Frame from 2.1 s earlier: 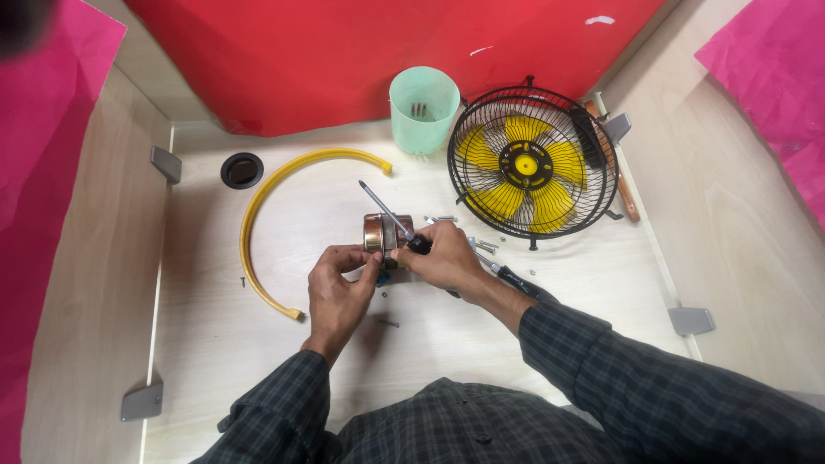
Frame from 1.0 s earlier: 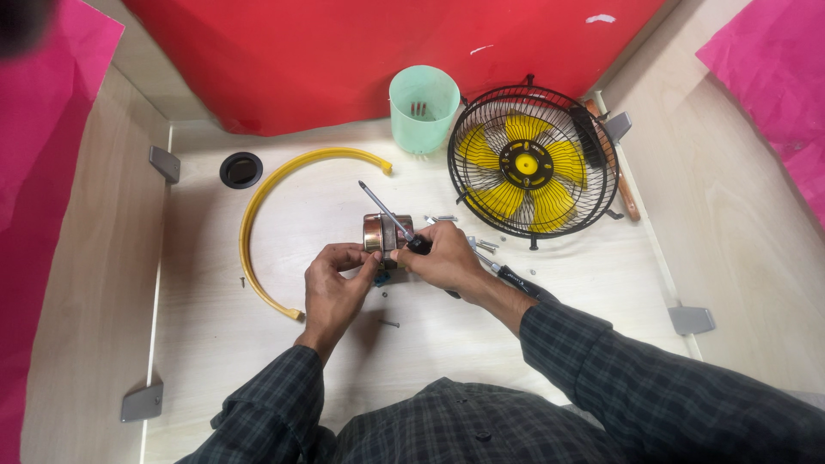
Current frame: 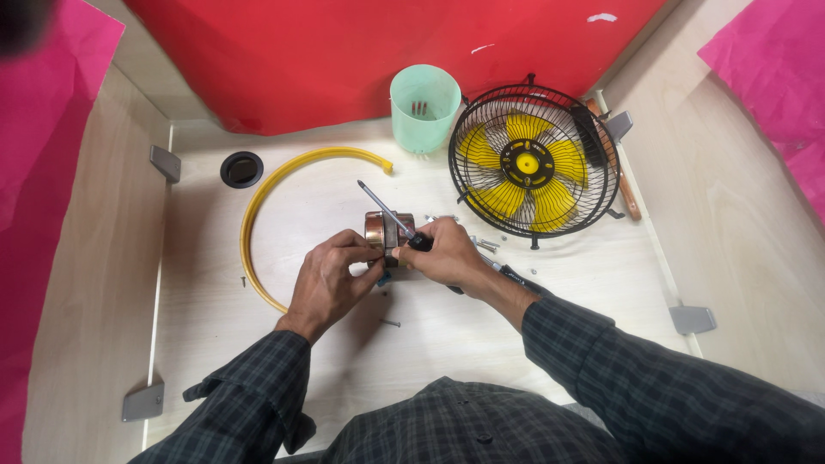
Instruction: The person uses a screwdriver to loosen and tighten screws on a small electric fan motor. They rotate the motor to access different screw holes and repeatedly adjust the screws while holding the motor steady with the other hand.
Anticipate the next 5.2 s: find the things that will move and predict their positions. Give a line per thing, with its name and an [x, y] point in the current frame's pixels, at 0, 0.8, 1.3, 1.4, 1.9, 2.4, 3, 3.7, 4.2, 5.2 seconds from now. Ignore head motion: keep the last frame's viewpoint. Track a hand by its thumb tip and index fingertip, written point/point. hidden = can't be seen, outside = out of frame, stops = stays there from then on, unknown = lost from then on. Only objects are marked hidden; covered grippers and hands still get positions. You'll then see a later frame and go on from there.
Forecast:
black-handled Phillips screwdriver: [416, 238] [418, 238] [418, 238] [419, 238] [420, 238] [420, 237] [418, 237] [420, 238] [421, 238] [447, 244]
left hand: [378, 267]/[378, 254] [380, 265]/[381, 256] [381, 267]/[383, 258] [381, 267]/[385, 256] [378, 261]/[380, 254] [378, 262]/[380, 251] [374, 258]/[375, 249] [376, 261]/[377, 254] [377, 265]/[380, 257] [414, 253]/[356, 216]
right hand: [398, 255]/[411, 264] [398, 254]/[412, 264] [398, 254]/[410, 262] [399, 253]/[412, 263] [397, 253]/[409, 260] [397, 253]/[410, 261] [396, 252]/[410, 260] [398, 253]/[410, 262] [398, 253]/[410, 261] [432, 255]/[420, 252]

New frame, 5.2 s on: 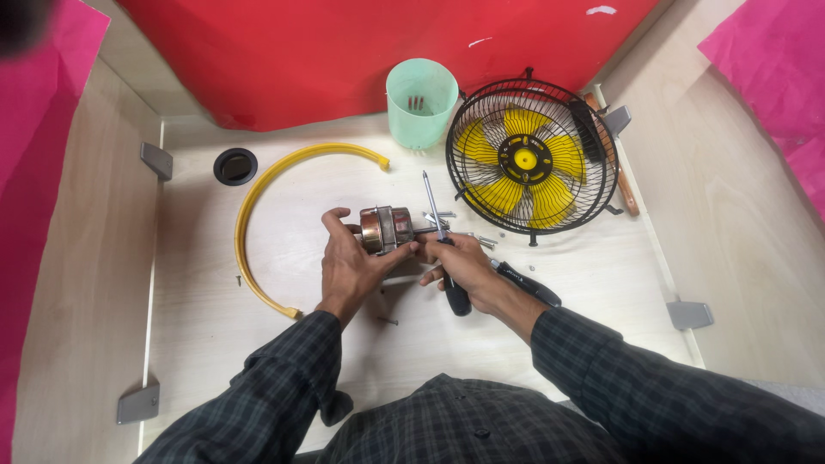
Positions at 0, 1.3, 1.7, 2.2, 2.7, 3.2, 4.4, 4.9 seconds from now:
small metal fan motor: [385, 228] [361, 224] [357, 224] stops
black-handled Phillips screwdriver: [443, 241] [443, 241] [461, 234] [458, 221] [457, 224] [454, 228] [384, 252] [383, 253]
left hand: [410, 250]/[353, 214] [326, 216]/[331, 222] [321, 220]/[326, 223] [325, 235]/[325, 235] [326, 238]/[324, 237] [316, 228]/[316, 227] [341, 235]/[336, 257] [344, 226]/[369, 246]
right hand: [429, 252]/[417, 249] [425, 257]/[418, 250] [443, 234]/[445, 222] [449, 225]/[453, 214] [451, 229]/[455, 228] [442, 227]/[449, 231] [371, 251]/[371, 248] [372, 252]/[369, 250]

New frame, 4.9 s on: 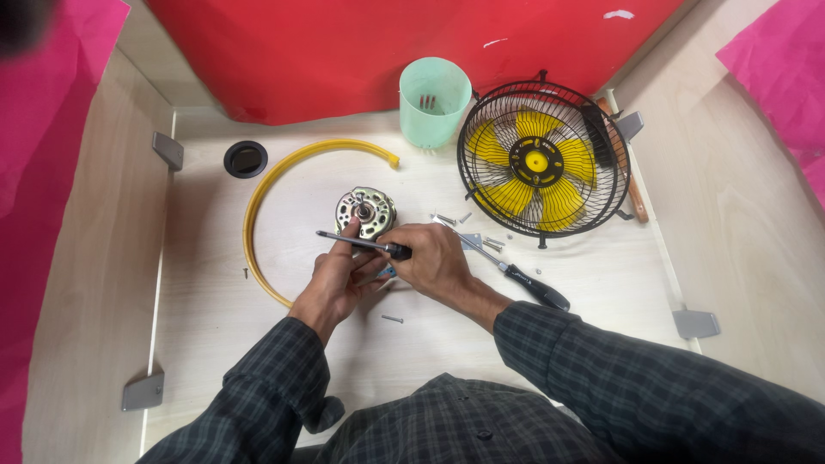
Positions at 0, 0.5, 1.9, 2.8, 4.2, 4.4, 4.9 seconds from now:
small metal fan motor: [365, 215] [365, 214] [395, 195] stops
black-handled Phillips screwdriver: [394, 250] [396, 257] [437, 234] [464, 238] [427, 206] stops
left hand: [356, 222]/[381, 242] [354, 222]/[373, 242] [382, 223]/[378, 210] [391, 300]/[386, 292] [389, 216]/[384, 223] stops
right hand: [384, 249]/[381, 247] [390, 263]/[379, 243] [422, 251]/[402, 220] [435, 245]/[433, 237] [404, 211]/[413, 223] stops

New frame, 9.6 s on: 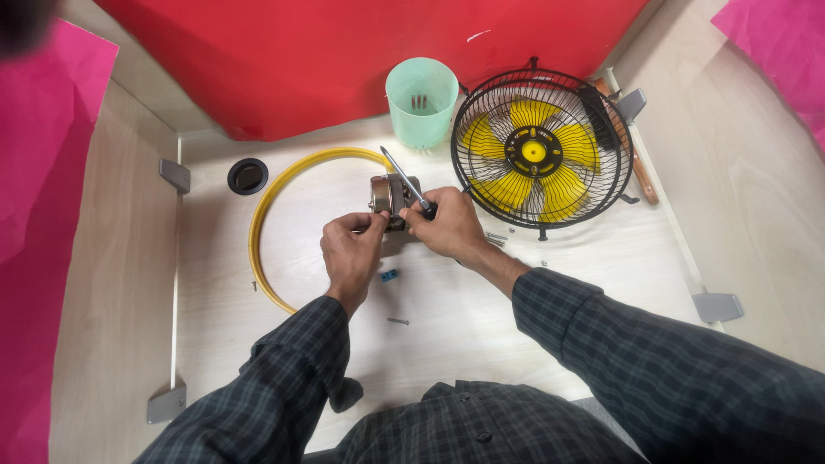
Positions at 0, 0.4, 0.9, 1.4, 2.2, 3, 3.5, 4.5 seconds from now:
left hand: [386, 217]/[382, 225] [384, 227]/[377, 225] [378, 221]/[374, 234] [369, 223]/[369, 219] [375, 229]/[374, 223] [381, 225]/[374, 215] [382, 221]/[382, 209] [384, 223]/[378, 221]

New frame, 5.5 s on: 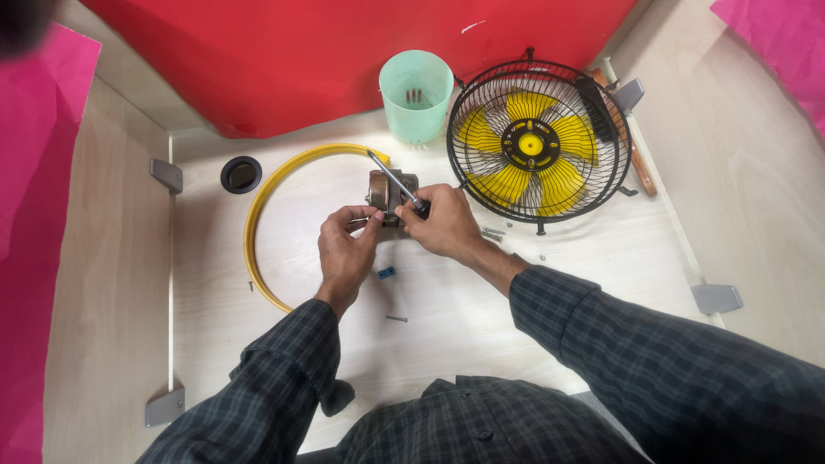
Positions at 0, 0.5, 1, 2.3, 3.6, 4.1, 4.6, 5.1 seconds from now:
small metal fan motor: [392, 195] [392, 195] [391, 195] [373, 216] stops
black-handled Phillips screwdriver: [420, 206] [420, 206] [421, 206] [460, 242] [455, 236] [456, 235] [455, 234] [451, 240]
left hand: [380, 214]/[377, 214] [380, 220]/[373, 211] [405, 236]/[370, 201] [387, 245]/[361, 238] [383, 245]/[365, 236] [366, 249]/[349, 230] [371, 245]/[350, 232] [378, 239]/[360, 232]
right hand: [398, 212]/[408, 221] [399, 211]/[410, 219] [398, 209]/[407, 218] [456, 256]/[458, 250] [458, 250]/[456, 244] [457, 247]/[455, 244] [463, 251]/[455, 242] [456, 257]/[441, 234]

